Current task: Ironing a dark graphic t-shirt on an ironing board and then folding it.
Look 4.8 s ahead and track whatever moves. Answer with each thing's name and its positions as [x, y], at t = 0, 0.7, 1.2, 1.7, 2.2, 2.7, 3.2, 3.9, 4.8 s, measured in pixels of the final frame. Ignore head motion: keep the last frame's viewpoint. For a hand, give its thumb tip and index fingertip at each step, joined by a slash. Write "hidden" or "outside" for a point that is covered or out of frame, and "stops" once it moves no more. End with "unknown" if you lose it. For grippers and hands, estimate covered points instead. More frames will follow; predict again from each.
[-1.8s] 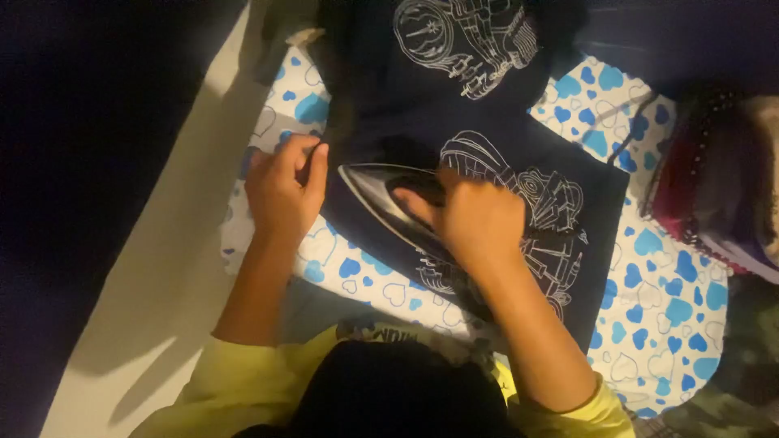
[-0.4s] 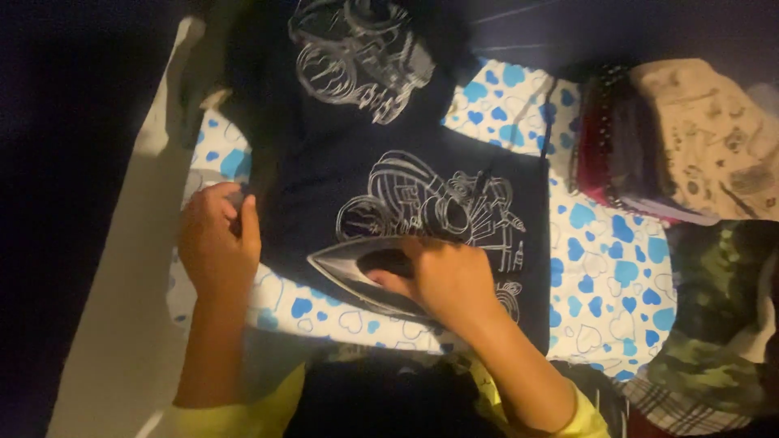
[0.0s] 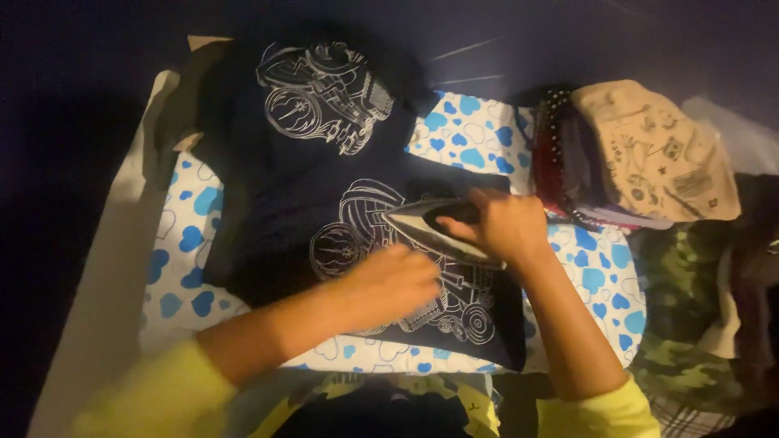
black and silver clothes iron: [450, 229] [440, 172] [445, 167] [437, 168] [437, 165] [438, 163] [437, 162] [440, 162] [444, 161]
left hand: [427, 298]/[432, 288] [464, 350]/[508, 318] [480, 300]/[492, 254] [478, 294]/[486, 255] [476, 293]/[483, 255] [476, 293]/[484, 254] [476, 292]/[485, 254] [476, 296]/[487, 253] [461, 350]/[506, 316]
right hand: [445, 226]/[476, 208] [442, 139]/[467, 152] [477, 142]/[466, 145] [465, 130]/[466, 142] [466, 131]/[466, 141] [465, 130]/[464, 140] [455, 126]/[460, 136] [456, 124]/[466, 142] [458, 125]/[467, 145]

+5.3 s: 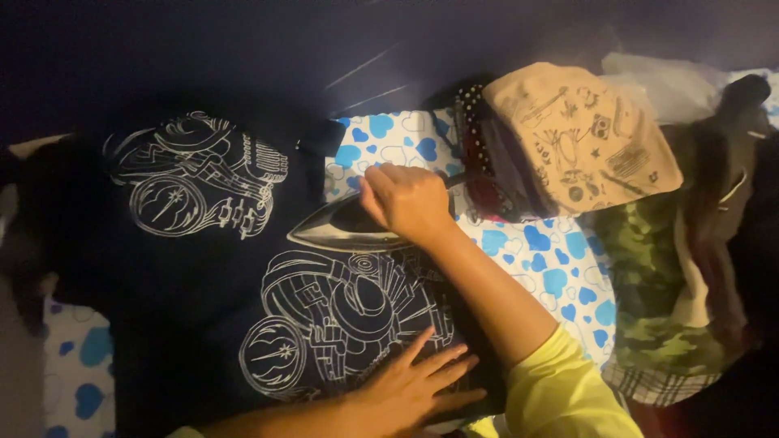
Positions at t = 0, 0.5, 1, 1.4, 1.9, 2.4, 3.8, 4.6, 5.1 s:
left hand: [435, 431]/[485, 393] outside [443, 383]/[461, 334] [445, 384]/[462, 334] [445, 378]/[462, 330] stops

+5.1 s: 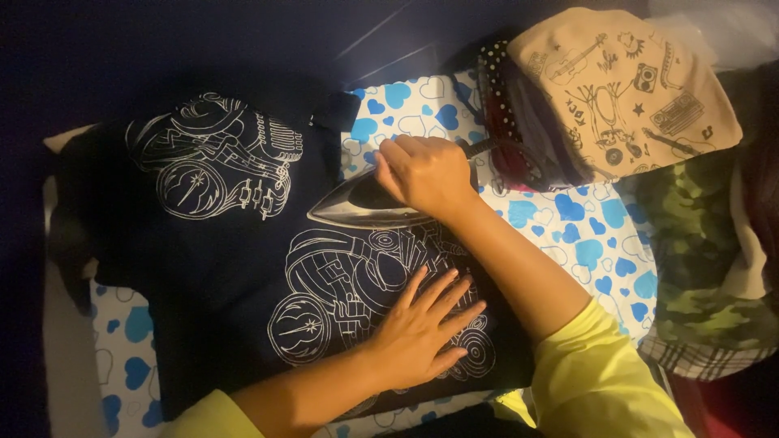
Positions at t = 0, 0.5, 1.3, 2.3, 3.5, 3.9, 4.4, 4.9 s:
black and silver clothes iron: [376, 198] [376, 199] [375, 199] [378, 201] [374, 199] [376, 200] [380, 198] [395, 282]
left hand: [468, 352]/[484, 304] [467, 352]/[483, 304] [467, 352]/[484, 305] [469, 353]/[486, 306] [469, 353]/[484, 305] [471, 354]/[486, 305] [472, 360]/[484, 311] outside/[431, 414]
right hand: [378, 152]/[398, 167] [378, 153]/[397, 167] [378, 153]/[399, 168] [380, 154]/[399, 168] [377, 152]/[395, 164] [378, 153]/[396, 164] [351, 184]/[410, 179] [371, 274]/[427, 260]

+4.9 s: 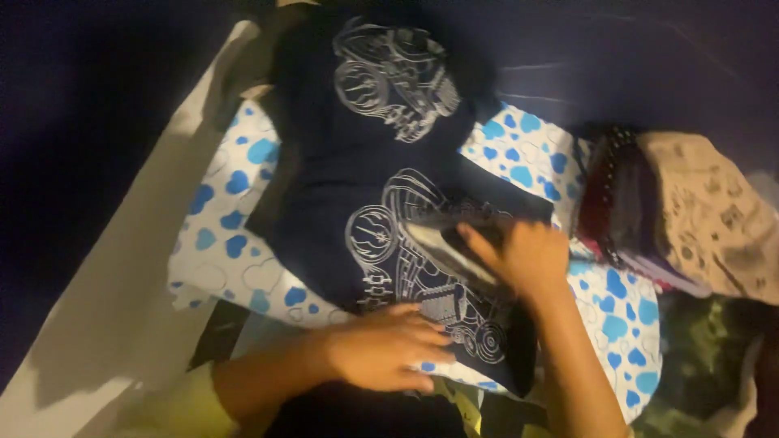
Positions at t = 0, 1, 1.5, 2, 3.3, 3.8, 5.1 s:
black and silver clothes iron: [472, 249] [402, 202] [479, 290] [358, 238] [341, 216] [462, 274] [547, 155]
left hand: [425, 384]/[452, 360] [267, 194]/[258, 198] [264, 186]/[261, 195] [260, 185]/[255, 189] [257, 188]/[256, 201] [272, 193]/[258, 202] [246, 256]/[255, 234]
right hand: [462, 231]/[505, 249] [389, 178]/[430, 182] [473, 288]/[521, 294] [339, 241]/[382, 227] [334, 211]/[371, 194] [459, 281]/[492, 274] [468, 339]/[465, 308]

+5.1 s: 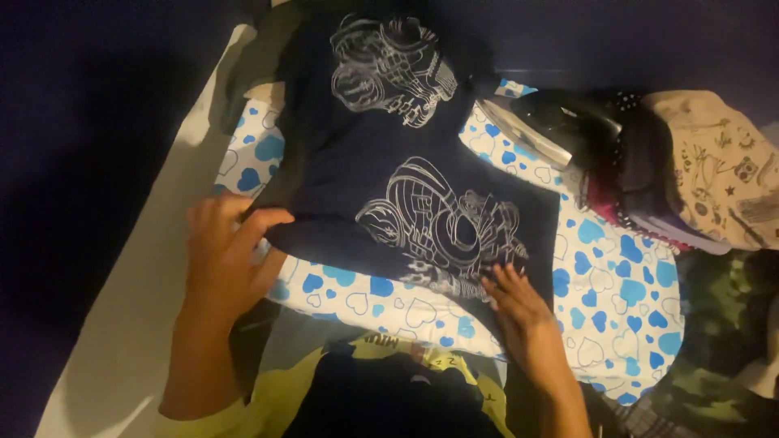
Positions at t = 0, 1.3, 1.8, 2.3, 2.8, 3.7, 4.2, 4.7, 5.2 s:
dark garment with white graphic print: [402, 183] [381, 230] [371, 213] [374, 217] [374, 220] [363, 212] [517, 306] [460, 289] [453, 144]
left hand: [274, 244]/[280, 221] [269, 255]/[246, 197] [407, 289]/[423, 265] [427, 293]/[424, 299] [423, 279]/[430, 278] [397, 274]/[398, 261] [321, 214]/[358, 171] [258, 171]/[267, 157] [237, 115]/[269, 77]
right hand: [491, 311]/[485, 281] [521, 275]/[530, 250] [527, 246]/[517, 235] [523, 272]/[504, 257] [507, 281]/[488, 264] [503, 289]/[515, 281] [761, 359]/[732, 337] outside [701, 272]/[702, 259]

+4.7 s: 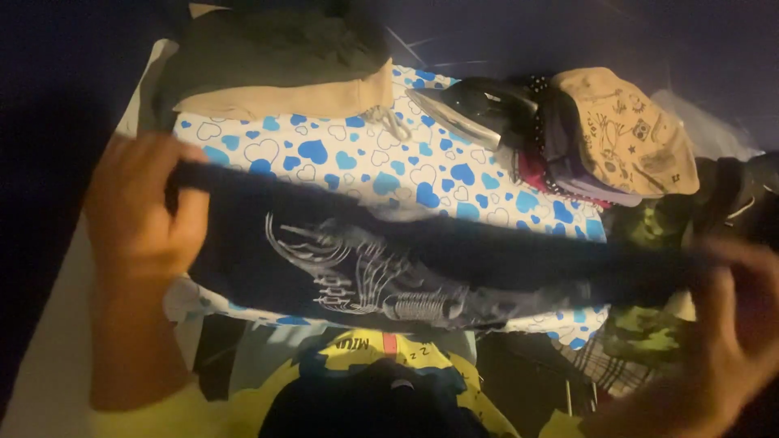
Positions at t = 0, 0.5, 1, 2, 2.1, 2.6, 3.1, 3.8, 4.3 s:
black and silver clothes iron: [477, 112] [477, 112] [477, 112] [477, 112] [477, 112] [477, 112] [477, 112] [471, 108] [483, 147]
dark garment with white graphic print: [408, 262] [384, 132] [364, 192] [361, 197] [364, 193] [374, 216] stops
left hand: [192, 180]/[200, 164] [162, 127]/[191, 85] [222, 234]/[237, 208] [404, 303]/[406, 288] [407, 305]/[409, 293] [361, 223]/[361, 181] [349, 207]/[339, 163] [423, 169]/[425, 159] [371, 142]/[398, 122]
right hand: [707, 257]/[710, 253] [611, 219]/[610, 207] [509, 284]/[499, 273] [499, 290]/[495, 278] [509, 287]/[506, 280] [465, 230]/[462, 201] [463, 166]/[473, 141] [485, 102]/[500, 86] [498, 141]/[509, 132]

